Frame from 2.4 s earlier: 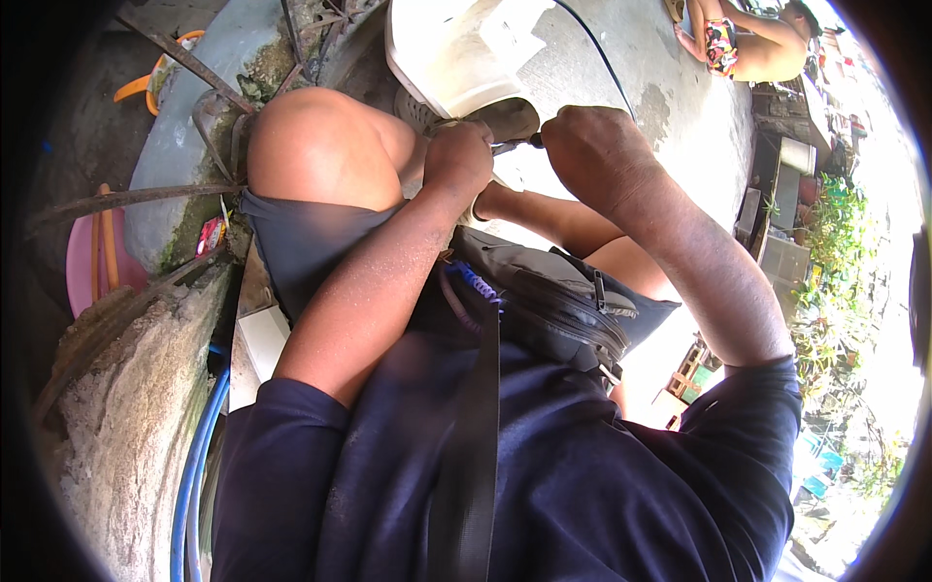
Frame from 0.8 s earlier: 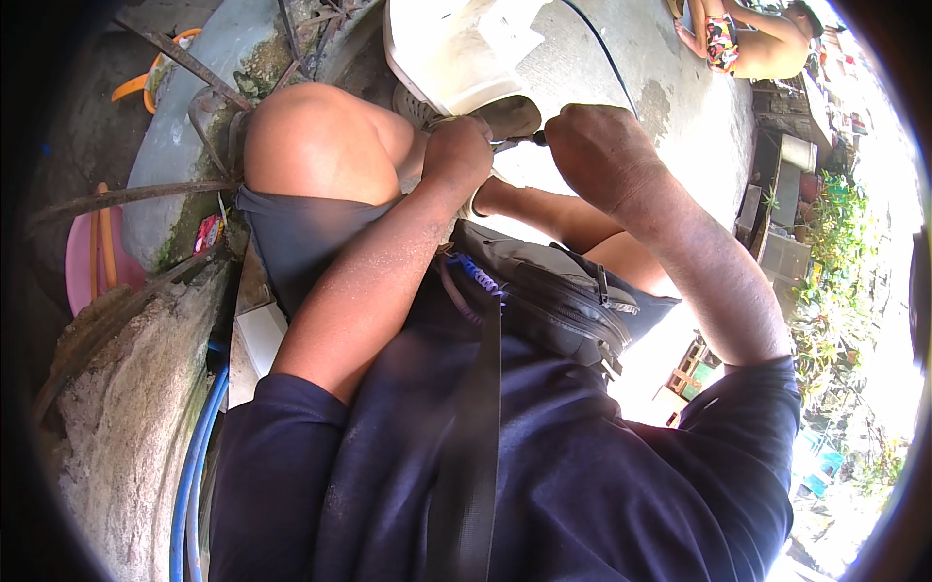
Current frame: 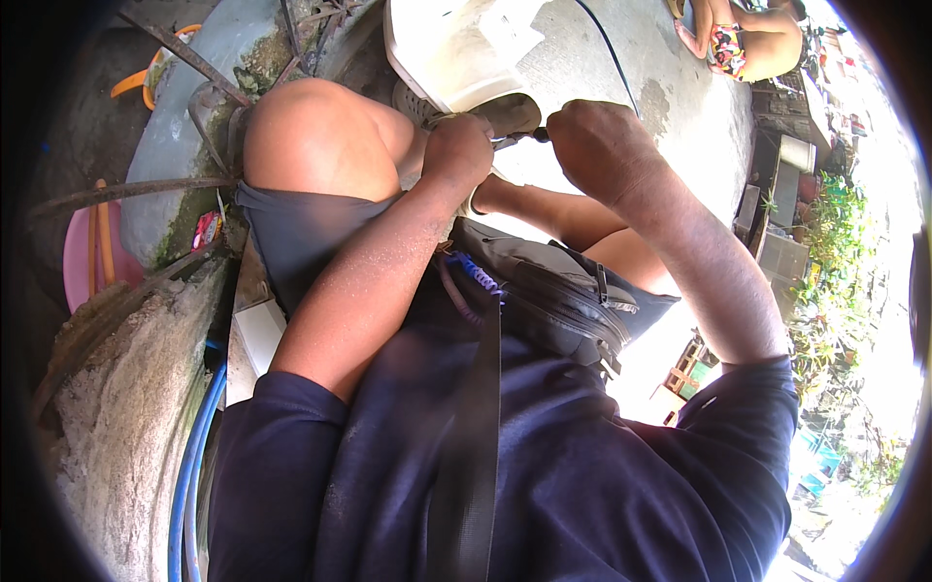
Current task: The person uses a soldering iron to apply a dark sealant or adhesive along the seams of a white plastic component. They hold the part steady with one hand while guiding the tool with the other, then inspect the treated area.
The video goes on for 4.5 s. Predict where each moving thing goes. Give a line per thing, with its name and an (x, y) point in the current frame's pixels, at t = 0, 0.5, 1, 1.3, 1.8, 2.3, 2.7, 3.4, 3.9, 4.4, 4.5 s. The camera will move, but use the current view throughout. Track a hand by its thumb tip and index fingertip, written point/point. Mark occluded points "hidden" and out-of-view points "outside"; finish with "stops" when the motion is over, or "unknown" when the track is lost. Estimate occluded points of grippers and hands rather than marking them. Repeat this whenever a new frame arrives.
right hand: (563, 139)/(570, 140) (555, 139)/(569, 136) (561, 137)/(570, 138) (563, 137)/(570, 138) (578, 132)/(578, 138) stops

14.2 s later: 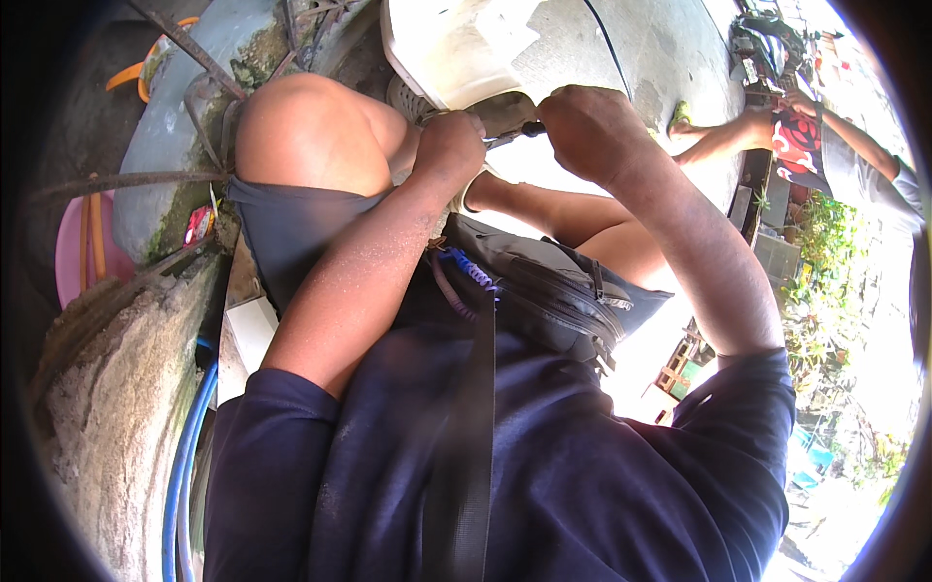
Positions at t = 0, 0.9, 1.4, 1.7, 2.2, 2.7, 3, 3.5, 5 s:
right hand: (568, 126)/(561, 126) (561, 128)/(557, 130) (558, 125)/(557, 127) (563, 133)/(557, 134) (564, 138)/(557, 139) (561, 141)/(557, 143) (558, 146)/(554, 150) (562, 145)/(559, 148) (521, 168)/(556, 156)

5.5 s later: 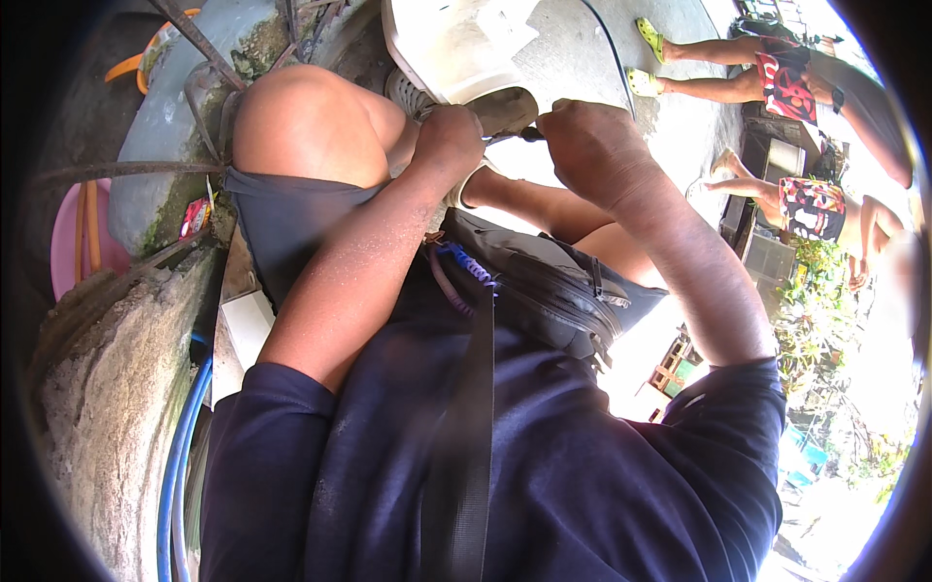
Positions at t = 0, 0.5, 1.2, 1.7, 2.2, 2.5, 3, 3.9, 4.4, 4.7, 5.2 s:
right hand: (564, 140)/(557, 140) (566, 130)/(556, 130) (565, 132)/(557, 134) (558, 136)/(551, 137) (559, 134)/(553, 136) (561, 136)/(553, 137) (555, 140)/(549, 141) (553, 138)/(547, 139) (557, 154)/(547, 151) (556, 153)/(548, 151) (554, 167)/(546, 166)

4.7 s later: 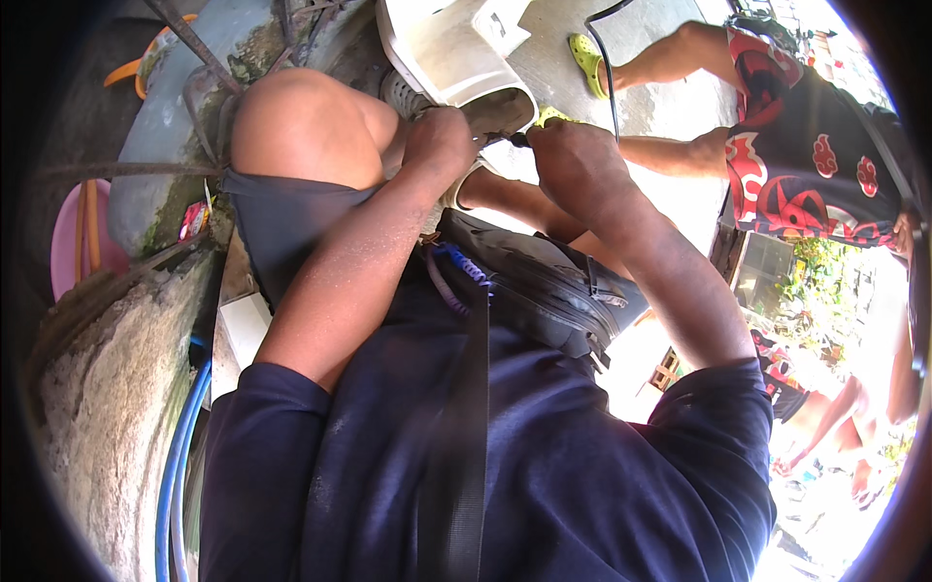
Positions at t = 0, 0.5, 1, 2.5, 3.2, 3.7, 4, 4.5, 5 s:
black corded soldering iron: (520, 140) (514, 151) (520, 144) (517, 141) (517, 141) (517, 149) (518, 151) (545, 140) (534, 135)
left hand: (463, 140)/(461, 134) (465, 142)/(461, 137) (477, 146)/(459, 137) (458, 138)/(462, 137) (458, 138)/(463, 136) (460, 139)/(465, 141) (459, 140)/(464, 142) (472, 132)/(475, 132) (479, 131)/(479, 132)
right hand: (550, 155)/(541, 153) (548, 169)/(540, 168) (554, 162)/(546, 160) (523, 155)/(548, 149) (541, 144)/(550, 147) (549, 164)/(544, 166) (550, 173)/(547, 171) (577, 166)/(575, 157) (572, 156)/(566, 154)

